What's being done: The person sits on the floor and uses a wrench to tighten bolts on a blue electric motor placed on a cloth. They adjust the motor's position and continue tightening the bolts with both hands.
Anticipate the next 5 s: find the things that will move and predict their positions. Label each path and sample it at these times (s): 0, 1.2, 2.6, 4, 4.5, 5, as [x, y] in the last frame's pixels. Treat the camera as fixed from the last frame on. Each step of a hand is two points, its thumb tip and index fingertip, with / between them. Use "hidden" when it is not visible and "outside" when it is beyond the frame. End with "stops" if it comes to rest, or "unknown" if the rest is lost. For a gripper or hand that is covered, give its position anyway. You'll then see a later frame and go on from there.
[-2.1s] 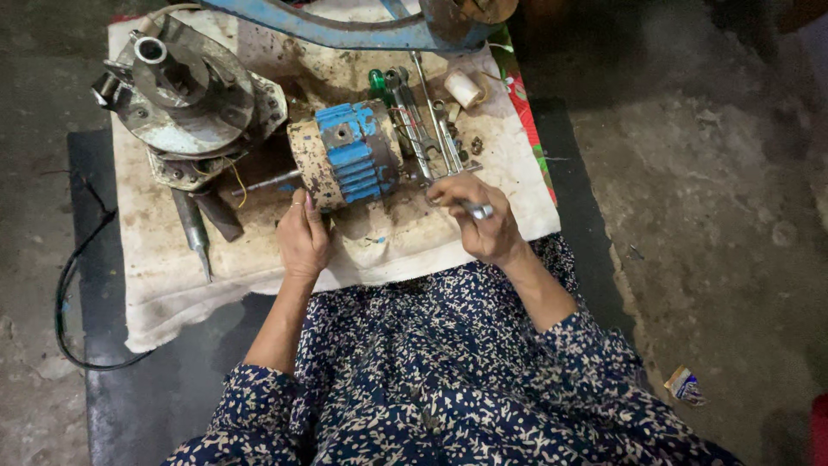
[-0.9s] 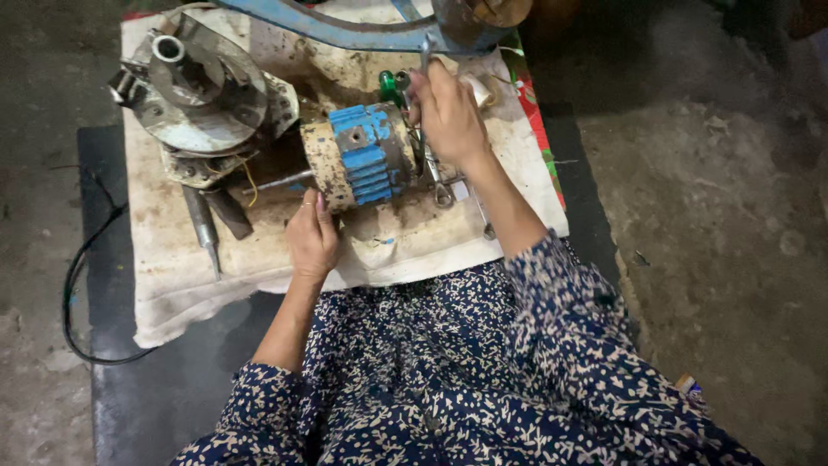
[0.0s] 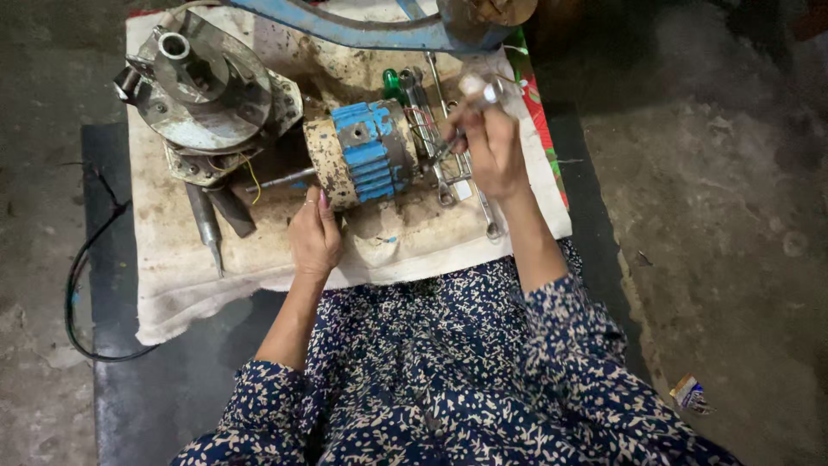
silver offset ring wrench: [458, 132] [480, 196] [408, 107] [478, 189] [475, 208] [454, 156]
right hand: [469, 108]/[452, 128] [480, 203]/[476, 193] [393, 59]/[405, 68] [475, 190]/[474, 186] [469, 210]/[472, 207] [456, 147]/[444, 152]

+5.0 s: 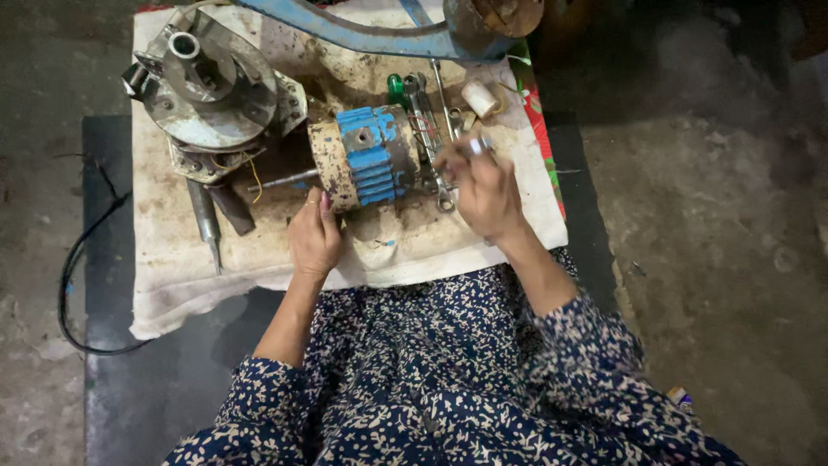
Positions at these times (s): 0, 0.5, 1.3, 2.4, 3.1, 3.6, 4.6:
silver offset ring wrench: [455, 160] [423, 115] [466, 151] [472, 204] [463, 223] [454, 187] [452, 81]
right hand: [459, 151]/[446, 156] [408, 77]/[420, 86] [468, 138]/[464, 140] [474, 206]/[470, 202] [461, 225]/[457, 224] [456, 189]/[450, 185] [448, 27]/[443, 45]

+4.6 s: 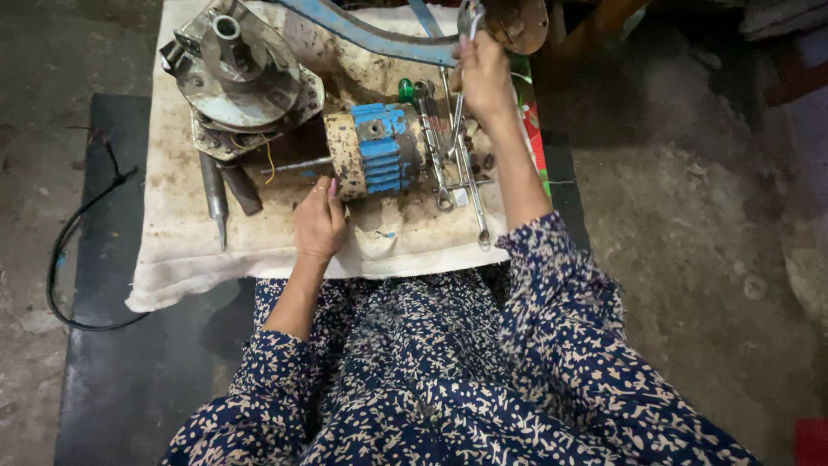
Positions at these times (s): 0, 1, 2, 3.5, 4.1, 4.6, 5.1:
silver offset ring wrench: [462, 88] [475, 179] [461, 141] [423, 131] [484, 143] [468, 152] [447, 141]
left hand: [335, 188]/[336, 191] [337, 184]/[337, 191] [350, 170]/[336, 173] [414, 109]/[382, 111] [407, 98]/[379, 106] stops
right hand: [463, 37]/[456, 54] [474, 177]/[478, 174] [452, 138]/[453, 133] [409, 75]/[417, 91] [513, 95]/[493, 117] [470, 121]/[460, 138] [443, 106]/[441, 120]

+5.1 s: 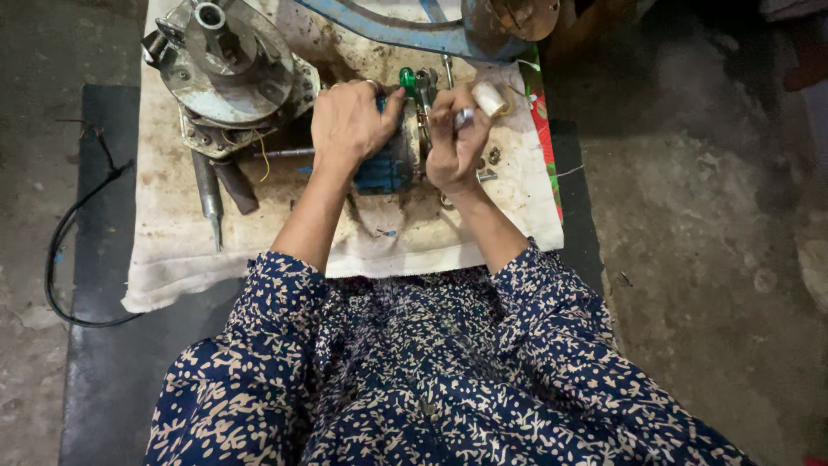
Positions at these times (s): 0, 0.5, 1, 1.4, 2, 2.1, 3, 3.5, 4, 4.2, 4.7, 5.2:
silver offset ring wrench: [444, 142] [435, 104] [424, 125] [466, 91] [480, 149] [478, 151] [432, 199] [420, 219] [469, 197] [465, 194] [450, 145] [438, 106]
right hand: [439, 106]/[437, 119] [422, 33]/[431, 75] [399, 70]/[411, 84] [462, 17]/[463, 55] [513, 107]/[489, 133] [501, 108]/[481, 135] [413, 189]/[424, 208] [396, 233]/[404, 237] [476, 185]/[456, 205] [490, 174]/[457, 193] [456, 88]/[444, 127] [430, 27]/[425, 69]

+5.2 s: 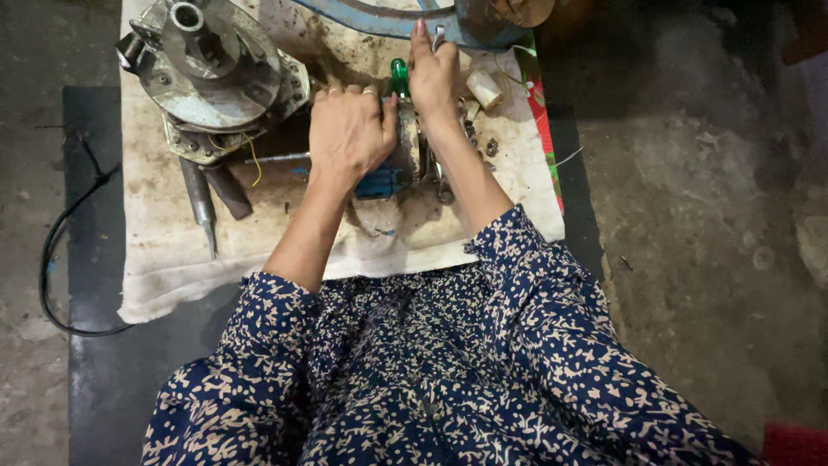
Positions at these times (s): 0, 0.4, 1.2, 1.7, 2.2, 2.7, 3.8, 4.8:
silver offset ring wrench: [431, 104] [428, 108] [435, 108] [470, 131] [463, 165] [443, 197] [451, 191] [433, 100]
left hand: [393, 100]/[371, 104] [393, 98]/[369, 108] [389, 94]/[371, 103] [388, 94]/[366, 108] [388, 92]/[364, 107] [389, 90]/[366, 105] [404, 95]/[367, 111] [411, 106]/[370, 109]
right hand: [420, 22]/[416, 66] [410, 27]/[409, 56] [447, 20]/[429, 61] [539, 80]/[490, 116] [526, 144]/[474, 169] [497, 202]/[455, 218] [499, 185]/[464, 209] [446, 10]/[432, 64]

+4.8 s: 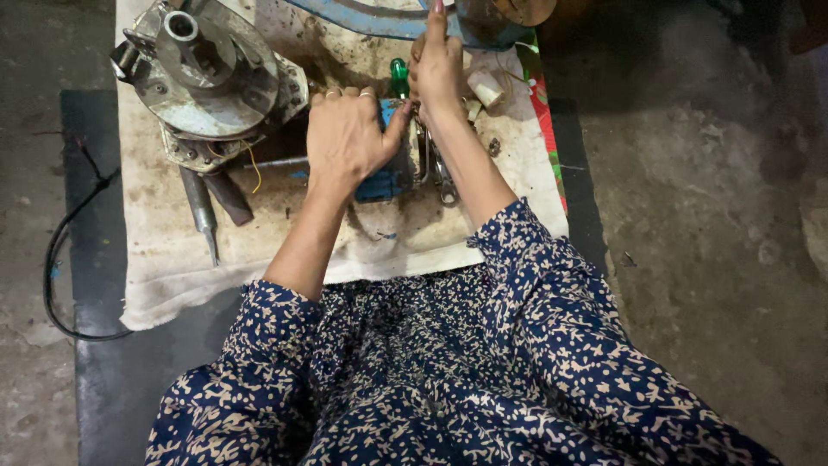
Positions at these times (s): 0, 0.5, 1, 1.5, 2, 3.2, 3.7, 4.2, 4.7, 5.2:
silver offset ring wrench: [431, 101] [427, 106] [440, 106] [474, 164] [454, 207] [430, 94] [436, 102] [433, 104] [428, 104] [461, 107]
right hand: [443, 9]/[429, 64] [445, 10]/[425, 49] [455, 10]/[437, 50] [556, 129]/[495, 162] [507, 216]/[466, 231] outside/[433, 59] outside/[439, 56] outside/[438, 55] [456, 15]/[426, 48] [517, 32]/[472, 62]

